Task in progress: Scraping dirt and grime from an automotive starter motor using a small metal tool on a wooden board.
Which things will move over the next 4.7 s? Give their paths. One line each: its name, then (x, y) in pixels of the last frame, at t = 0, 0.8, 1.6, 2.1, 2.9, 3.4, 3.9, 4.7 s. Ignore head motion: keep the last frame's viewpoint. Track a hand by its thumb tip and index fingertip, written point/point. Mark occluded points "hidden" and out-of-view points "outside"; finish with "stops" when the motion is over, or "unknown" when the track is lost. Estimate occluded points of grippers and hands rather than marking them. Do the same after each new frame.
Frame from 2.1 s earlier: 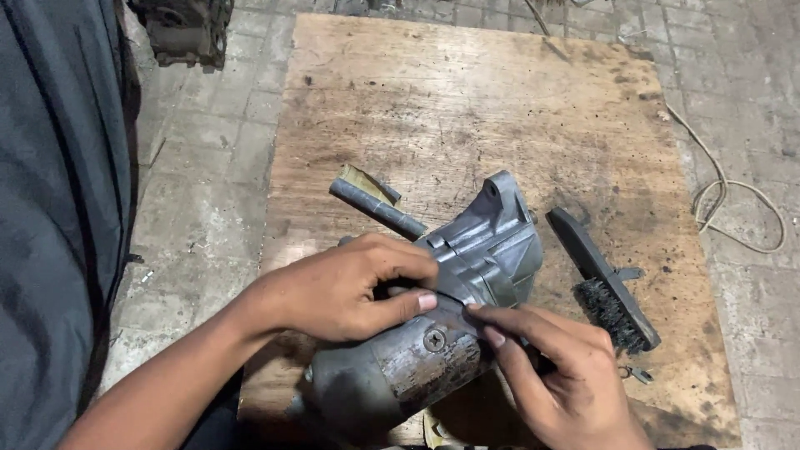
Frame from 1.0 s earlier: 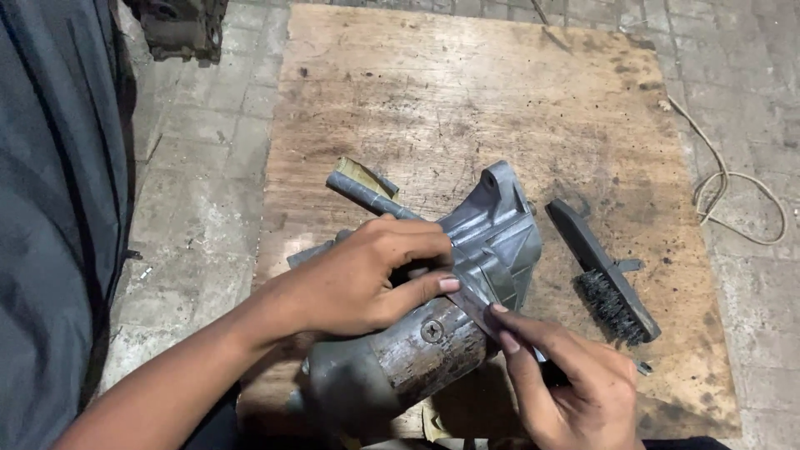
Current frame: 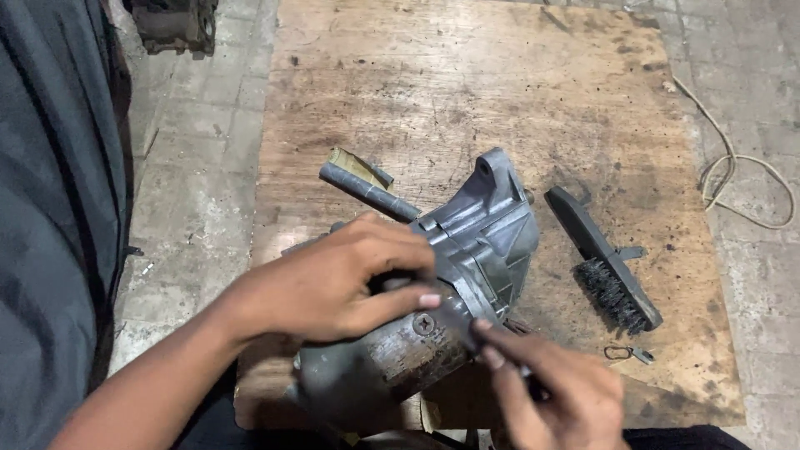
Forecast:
flat metal scraper blade: (465, 328) (481, 325) (481, 321) (481, 321) (481, 318) (481, 312) (470, 327) (475, 323)
left hand: (432, 303)/(423, 299) (448, 300)/(441, 284) (447, 295)/(432, 287) (439, 299)/(438, 288) (436, 296)/(439, 289) (435, 298)/(443, 282) (425, 312)/(441, 288) (429, 302)/(441, 282)
right hand: (498, 359)/(491, 347) (504, 356)/(501, 343) (511, 351)/(504, 322) (510, 349)/(504, 321) (508, 347)/(503, 316) (511, 343)/(502, 312) (499, 366)/(488, 334) (500, 361)/(484, 324)

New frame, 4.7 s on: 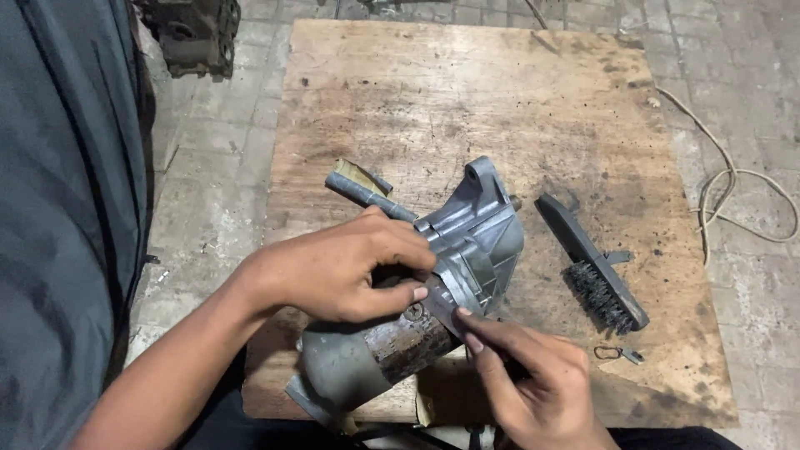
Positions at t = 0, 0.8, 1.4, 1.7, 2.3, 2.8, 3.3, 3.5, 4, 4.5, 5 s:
gray metal starter motor: (416, 291) (406, 298) (396, 298) (397, 298) (405, 301) stops
flat metal scraper blade: (454, 318) (437, 312) (443, 307) (438, 313) (436, 314) (437, 307) (448, 295) (430, 315) (434, 312) (455, 300) (450, 298)
left hand: (408, 297)/(421, 281) (395, 286)/(383, 292) (399, 282)/(390, 286) (395, 286)/(388, 295) (394, 287)/(393, 298) (395, 282)/(394, 288) (404, 273)/(402, 279) (387, 290)/(382, 296) (391, 285)/(392, 295) (427, 283)/(415, 271) (418, 274)/(418, 269)
right hand: (477, 353)/(462, 318) (459, 346)/(449, 312) (469, 339)/(461, 304) (465, 346)/(457, 318) (458, 349)/(450, 319) (462, 338)/(452, 313) (476, 318)/(466, 293) (456, 349)/(447, 319) (457, 348)/(446, 312) (478, 325)/(463, 294) (477, 325)/(461, 296)

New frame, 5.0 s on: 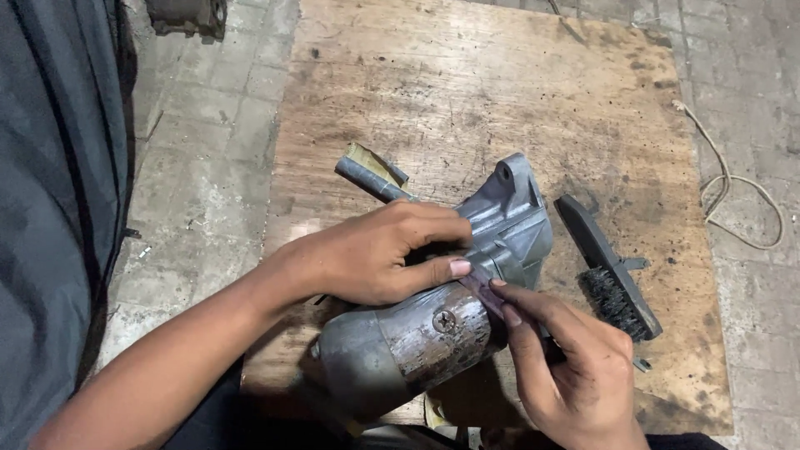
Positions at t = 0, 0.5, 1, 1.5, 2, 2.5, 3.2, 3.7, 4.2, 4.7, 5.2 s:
flat metal scraper blade: (489, 294) (482, 296) (469, 315) (477, 309) (479, 303) (472, 310) (467, 325) (470, 312) (477, 306) (478, 314) (484, 309)
left hand: (461, 267)/(457, 261) (459, 265)/(451, 267) (448, 283)/(447, 282) (451, 279)/(455, 275) (448, 275)/(455, 271) (449, 288)/(437, 289) (448, 295)/(435, 302) (452, 289)/(435, 288) (454, 285)/(445, 280) (453, 288)/(454, 285) (455, 286)/(450, 287)
right hand: (516, 324)/(501, 293) (507, 322)/(495, 295) (485, 345)/(480, 320) (503, 345)/(492, 307) (504, 336)/(497, 301) (496, 341)/(487, 311) (491, 355)/(481, 336) (493, 338)/(486, 319) (505, 335)/(498, 306) (502, 348)/(496, 318) (508, 328)/(499, 306)

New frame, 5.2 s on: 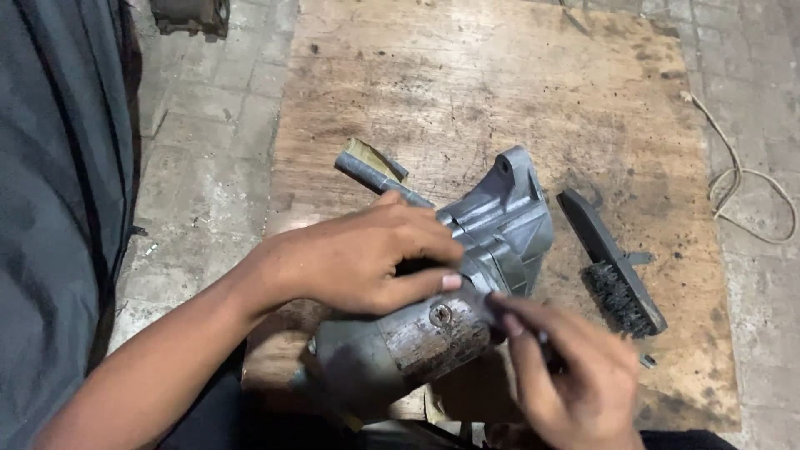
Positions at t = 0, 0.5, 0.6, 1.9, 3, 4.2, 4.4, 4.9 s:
flat metal scraper blade: (484, 306) (485, 295) (476, 303) (488, 280) (472, 305) (486, 293) (481, 308) (492, 294)
left hand: (454, 283)/(450, 284) (451, 273)/(449, 267) (446, 279)/(449, 268) (446, 261)/(455, 247) (439, 279)/(441, 279) (444, 275)/(448, 266) (442, 281)/(448, 267) (452, 279)/(454, 274)
right hand: (508, 325)/(499, 304) (508, 316)/(501, 290) (509, 337)/(495, 302) (516, 298)/(503, 272) (503, 335)/(489, 305) (518, 318)/(503, 290) (509, 329)/(494, 309) (525, 316)/(510, 290)

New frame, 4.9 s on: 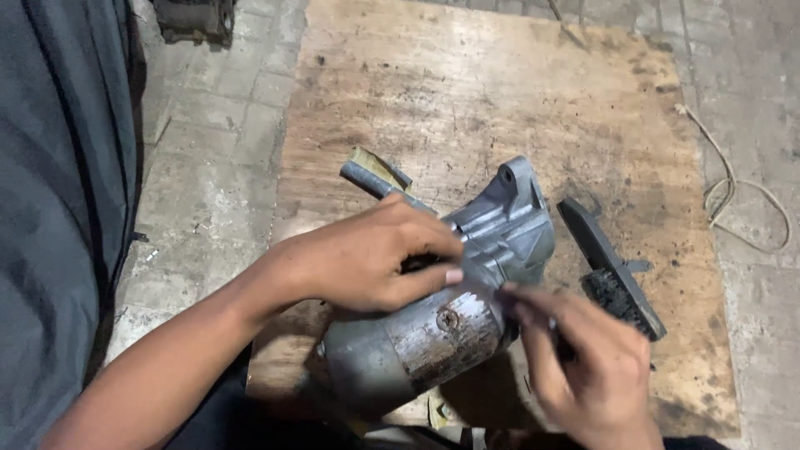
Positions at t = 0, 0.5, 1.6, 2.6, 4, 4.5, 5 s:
gray metal starter motor: (442, 295) (439, 291) (442, 291) (432, 286) (453, 288) (462, 278) (459, 277)
flat metal scraper blade: (492, 294) (494, 301) (496, 302) (481, 303) (472, 327) (466, 325) (465, 314)
left hand: (453, 279)/(455, 275) (456, 281)/(466, 259) (468, 282)/(466, 263) (413, 359)/(422, 259) (439, 307)/(453, 301) (455, 315)/(461, 296) (447, 302)/(457, 282)
right hand: (525, 315)/(511, 290) (525, 336)/(516, 302) (510, 329)/(512, 288) (498, 341)/(493, 294) (494, 357)/(488, 355) (494, 358)/(483, 353) (485, 358)/(479, 339)

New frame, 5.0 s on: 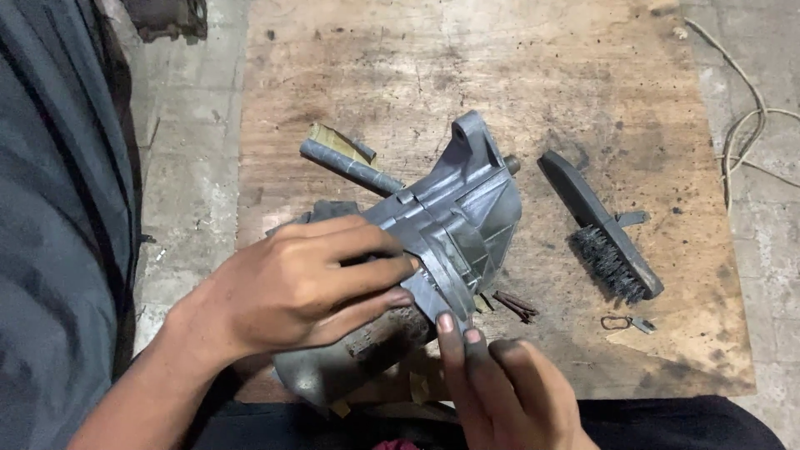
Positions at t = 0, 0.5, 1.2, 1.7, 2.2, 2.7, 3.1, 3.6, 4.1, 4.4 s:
flat metal scraper blade: (432, 302) (433, 300) (426, 288) (429, 286) (428, 293) (429, 290) (431, 291) (433, 295) stops
left hand: (394, 293)/(404, 271) (392, 294)/(403, 266) (394, 284)/(403, 251) (390, 285)/(404, 251) stops
right hand: (458, 347)/(445, 328) (450, 347)/(457, 350) (457, 342)/(436, 306) (461, 335)/(437, 301) (450, 339)/(459, 337) (452, 323)/(480, 360) (461, 326)/(475, 357) (462, 336)/(474, 359) (463, 331)/(472, 354) (458, 345)/(455, 341)

